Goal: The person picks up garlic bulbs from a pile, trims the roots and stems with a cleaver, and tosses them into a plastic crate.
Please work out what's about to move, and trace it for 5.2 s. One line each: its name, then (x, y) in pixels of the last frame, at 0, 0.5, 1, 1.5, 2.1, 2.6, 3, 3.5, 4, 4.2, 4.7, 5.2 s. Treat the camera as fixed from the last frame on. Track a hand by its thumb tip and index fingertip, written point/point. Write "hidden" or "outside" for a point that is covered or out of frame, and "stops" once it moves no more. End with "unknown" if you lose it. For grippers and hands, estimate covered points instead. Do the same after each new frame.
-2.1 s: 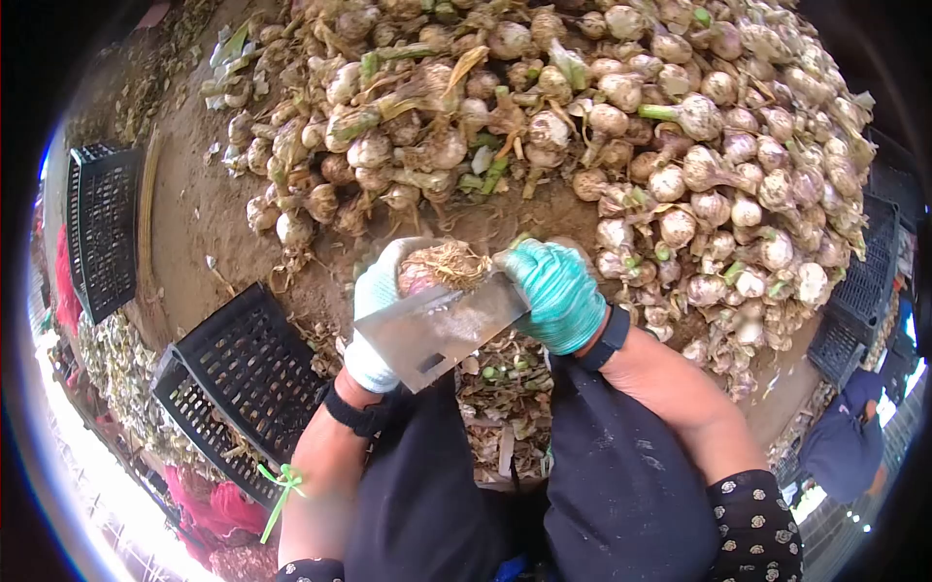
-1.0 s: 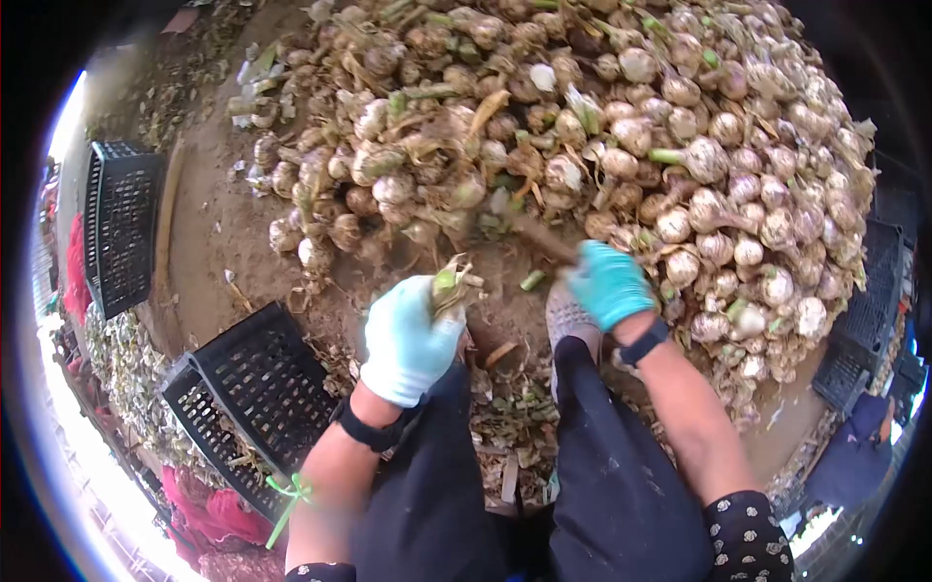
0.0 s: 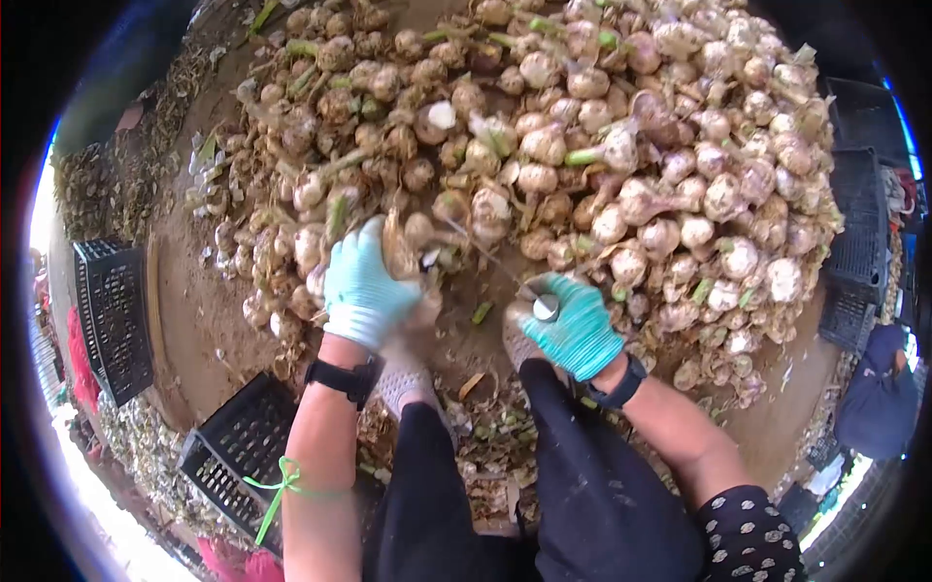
steel cleaver: (488, 255) (372, 373) (440, 254) (501, 240) (540, 226) (533, 234) (446, 336) (417, 387) (543, 218) (509, 230) (529, 233) (766, 204)
large garlic bulb with dry stem: (414, 288) (397, 310) (437, 417) (452, 345) (438, 279) hidden hidden hidden hidden hidden hidden hidden
garlic bulb: (491, 210) (491, 210) (491, 210) (491, 210) (491, 210) (477, 258) (468, 303) (443, 324) (458, 334) (473, 330) (475, 340) hidden
purplish garlic bulb with long stem: hidden hidden hidden hidden hidden hidden (402, 273) (402, 273) (402, 273) (402, 273) (402, 273) (399, 294)
left hand: (405, 276)/(373, 217) (362, 312)/(383, 275) (366, 334)/(411, 337) (396, 326)/(388, 290) (389, 272)/(370, 219) (466, 277)/(447, 235) (454, 359)/(453, 301) (426, 330)/(436, 299) (499, 370)/(461, 291) (504, 366)/(453, 279) (427, 318)/(464, 325) (425, 277)/(386, 264)
right hand: (516, 313)/(531, 289) (468, 354)/(455, 328) (497, 288)/(495, 268) (476, 375)/(469, 311) (552, 292)/(564, 276) (553, 302)/(565, 286) (526, 348)/(525, 319) (506, 368)/(495, 339) (519, 307)/(525, 302) (491, 330)/(495, 313) (501, 338)/(505, 319) (745, 221)/(737, 239)

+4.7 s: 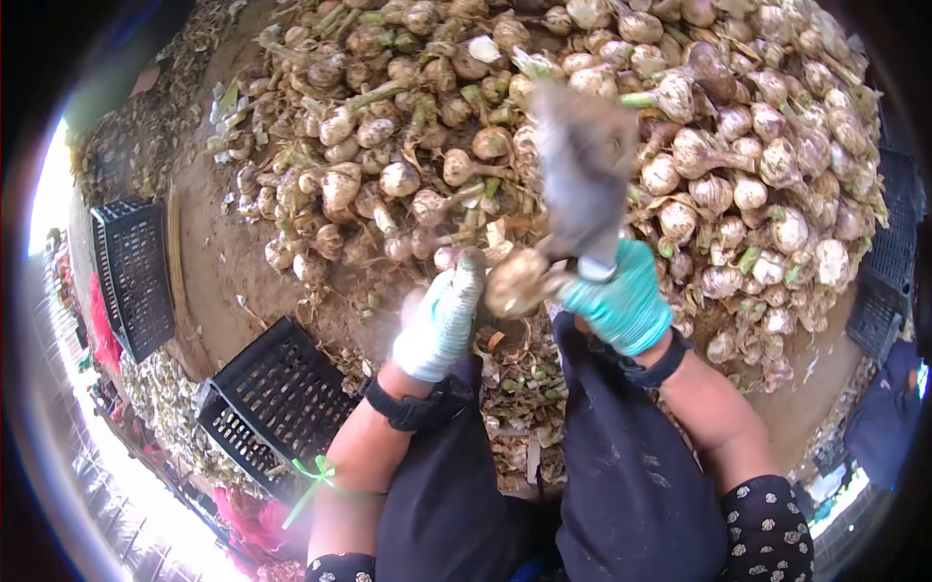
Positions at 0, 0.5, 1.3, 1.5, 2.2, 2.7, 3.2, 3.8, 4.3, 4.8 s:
steel cleaver: (582, 167) (821, 180) (650, 151) (617, 153) (504, 199) (529, 202) (495, 200) (663, 153) (663, 167) (622, 174)
purplish garlic bulb with long stem: (430, 207) (428, 230) (427, 268) (454, 297) (454, 297) (461, 291) (464, 284) (750, 32) hidden hidden
tan garlic bulb: (456, 166) (456, 166) (456, 166) (456, 166) (456, 166) (456, 166) (456, 166) (468, 173) (481, 181) hidden
left hand: (462, 257)/(501, 268) (461, 216)/(419, 201) (462, 327)/(475, 291) (434, 291)/(399, 282) (436, 260)/(418, 242) (470, 313)/(484, 274) (500, 330)/(476, 250) (454, 219)/(436, 144) (489, 183)/(480, 168) (460, 279)/(446, 238)
right hand: (546, 282)/(551, 262) (799, 193)/(790, 211) (603, 241)/(603, 223) (573, 251)/(574, 236) (506, 289)/(520, 263) (529, 289)/(541, 268) (505, 306)/(515, 272) (608, 234)/(617, 220) (622, 242)/(626, 232) (592, 258)/(602, 242)

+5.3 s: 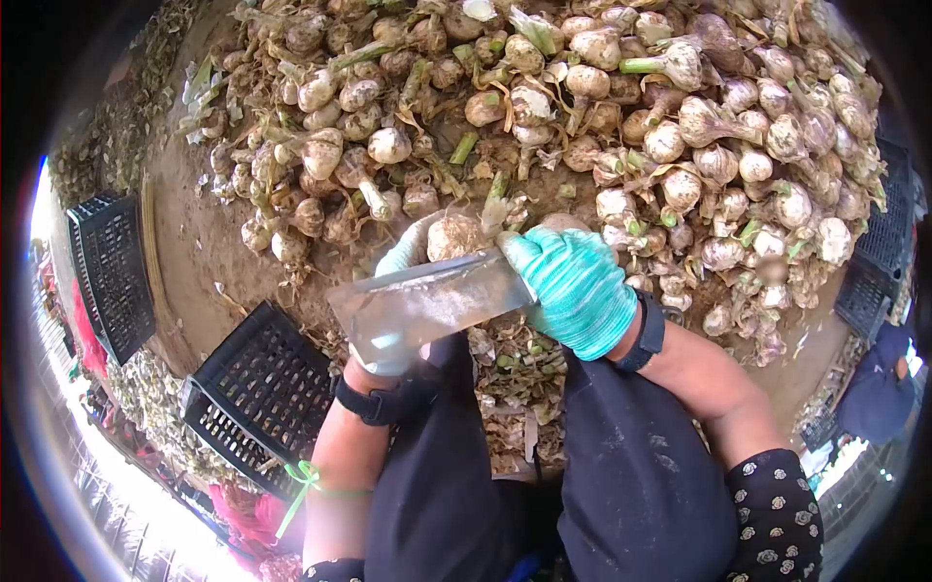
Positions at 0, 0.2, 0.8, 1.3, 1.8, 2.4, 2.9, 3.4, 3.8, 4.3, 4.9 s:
steel cleaver: (430, 306) (414, 317) (560, 110) (484, 191) (581, 141) (440, 185) (368, 323) (468, 133) (428, 224) (551, 112) (510, 137)
small garlic bulb: (456, 239) (443, 248) (477, 252) (473, 255) (815, 113) hidden hidden hidden hidden hidden hidden
garlic bulb with pale stem: (354, 167) (354, 167) (354, 167) (354, 167) (364, 186) (379, 215) (391, 250) (461, 258) (434, 266) (795, 25) hidden
left hand: (448, 273)/(450, 213) (437, 279)/(426, 224) (506, 288)/(483, 216) (488, 249)/(488, 235) (386, 142)/(352, 108) (385, 267)/(383, 206) (364, 284)/(364, 220) (492, 290)/(439, 202) (447, 262)/(442, 233) (363, 153)/(346, 84) (181, 454)/(132, 438)
right hand: (526, 279)/(511, 244) (512, 281)/(492, 246) (542, 216)/(545, 202) (536, 256)/(540, 215) (566, 224)/(576, 204) (490, 244)/(502, 216) (468, 285)/(455, 262) (471, 261)/(477, 243) (497, 253)/(504, 217) (535, 200)/(551, 186) (512, 224)/(525, 210)

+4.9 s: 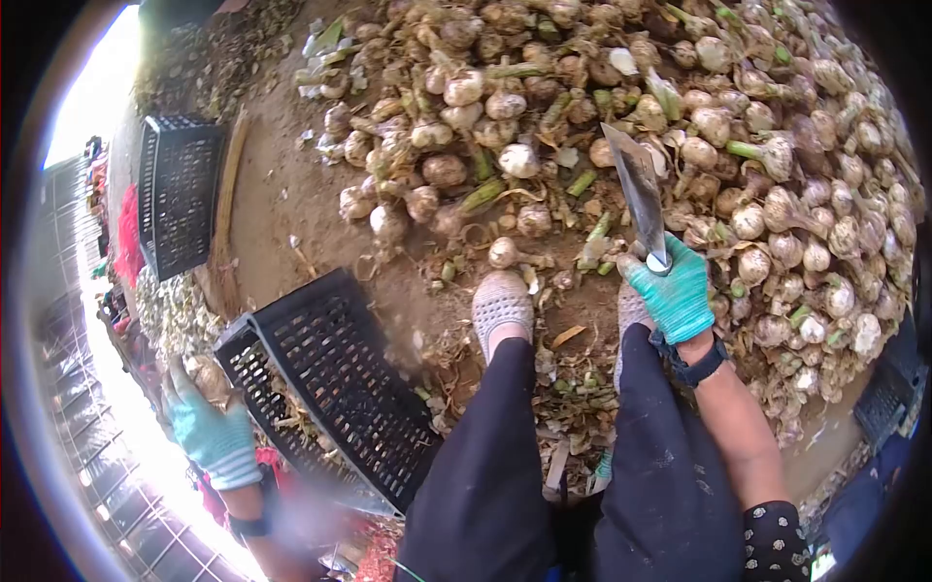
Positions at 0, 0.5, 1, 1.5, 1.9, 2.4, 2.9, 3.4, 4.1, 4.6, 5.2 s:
steel cleaver: (636, 186) (609, 190) (609, 181) (546, 319) (545, 330) (536, 324) (642, 188) (622, 213) (655, 176) (648, 182) (500, 320)
garlic bulb with green stem: (449, 221) (450, 213) (559, 271) (574, 260) (575, 269) (573, 267) (585, 310) (566, 297) (811, 264) hidden hidden
small brown garlic bulb: (421, 202) (421, 202) (421, 202) (421, 202) (421, 202) (421, 202) (421, 202) (421, 202) (421, 202) (438, 227) (541, 266)
left hand: (218, 385)/(170, 352) (450, 231)/(473, 203) (580, 322)/(558, 240) (582, 281)/(571, 233) (584, 292)/(572, 248) (597, 308)/(577, 244) (615, 357)/(597, 283) (567, 273)/(553, 234) (632, 345)/(648, 225) (453, 239)/(437, 224) (532, 271)/(537, 241)
right hand: (622, 261)/(633, 252) (611, 262)/(622, 251) (580, 290)/(590, 262) (631, 316)/(636, 291) (623, 304)/(624, 273) (620, 322)/(620, 290) (653, 254)/(654, 248) (601, 311)/(608, 268) (642, 257)/(651, 244) (629, 252)/(640, 240) (589, 308)/(583, 280)

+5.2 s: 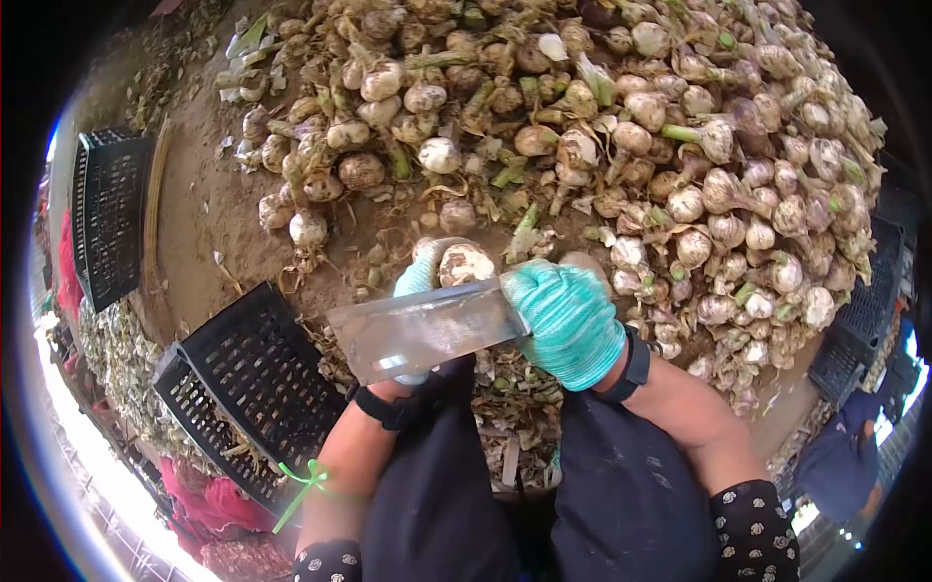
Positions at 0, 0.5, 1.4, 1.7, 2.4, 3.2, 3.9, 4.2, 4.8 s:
steel cleaver: (427, 329) (589, 137) (450, 219) (422, 328) (486, 279) (584, 172) (596, 249) (623, 164) (559, 187)
small brown garlic bulb: (466, 268) (831, 184) hidden hidden hidden hidden hidden hidden hidden
pale garlic bulb: (307, 228) (307, 228) (377, 250) (461, 259) (498, 286) (513, 291) (448, 288) (864, 155) hidden
white garlic bulb: (438, 154) (438, 154) (438, 154) (438, 154) (438, 154) (438, 154) (438, 154) (456, 176) (502, 233)
left hand: (456, 273)/(460, 240) (596, 323)/(595, 158) (394, 278)/(366, 225) (483, 291)/(458, 223) (528, 326)/(507, 248) (554, 341)/(520, 245) (468, 275)/(462, 234) (458, 159)/(488, 105) (513, 246)/(510, 210)
right hand: (522, 308)/(512, 279) (574, 250)/(584, 238) (513, 281)/(518, 243) (522, 307)/(515, 283) (562, 301)/(563, 270) (557, 264)/(557, 254) (585, 256)/(588, 247) (606, 237)/(614, 227) (570, 278)/(577, 257)

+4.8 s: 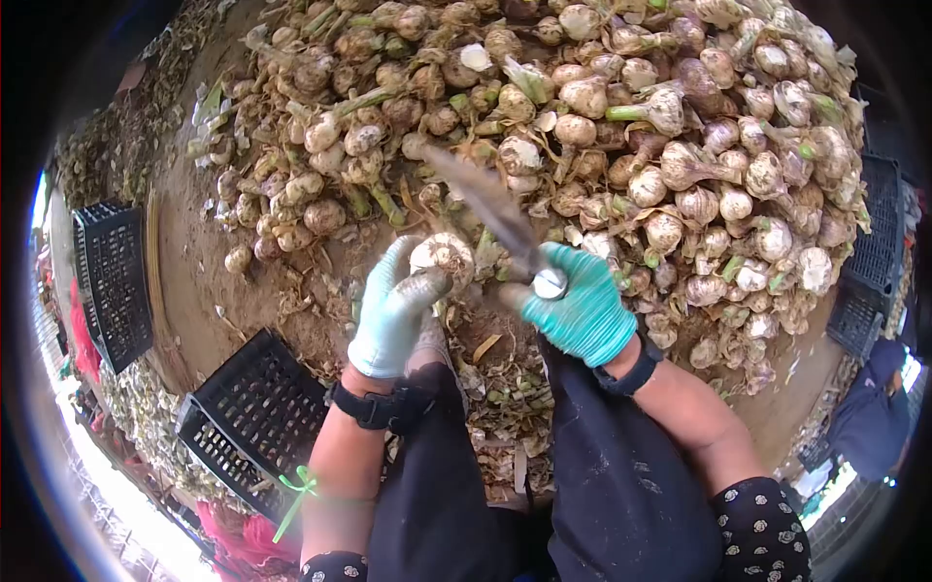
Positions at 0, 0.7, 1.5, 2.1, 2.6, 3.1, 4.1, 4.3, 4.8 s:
steel cleaver: (484, 204) (423, 350) (443, 285) (557, 196) (525, 206) (534, 204) (567, 206) (572, 198) (627, 183)
white garlic bulb: (441, 259) (427, 295) (428, 304) (826, 84) hidden hidden hidden hidden hidden
handful of garlic scraps: hidden hidden hidden (423, 271) (430, 244) (443, 213) (177, 458) hidden hidden
left hand: (437, 274)/(442, 237) (461, 344)/(456, 296) (449, 318)/(445, 284) (404, 289)/(395, 251) (433, 254)/(412, 210) (450, 231)/(446, 190) (186, 451)/(156, 429) (245, 394)/(205, 357) (499, 92)/(485, 29)
right hand: (508, 293)/(517, 270) (500, 303)/(491, 280) (505, 303)/(502, 276) (554, 266)/(569, 252) (530, 280)/(544, 266) (537, 277)/(551, 264) (566, 274)/(579, 260) (569, 269)/(580, 256) (596, 250)/(604, 242)

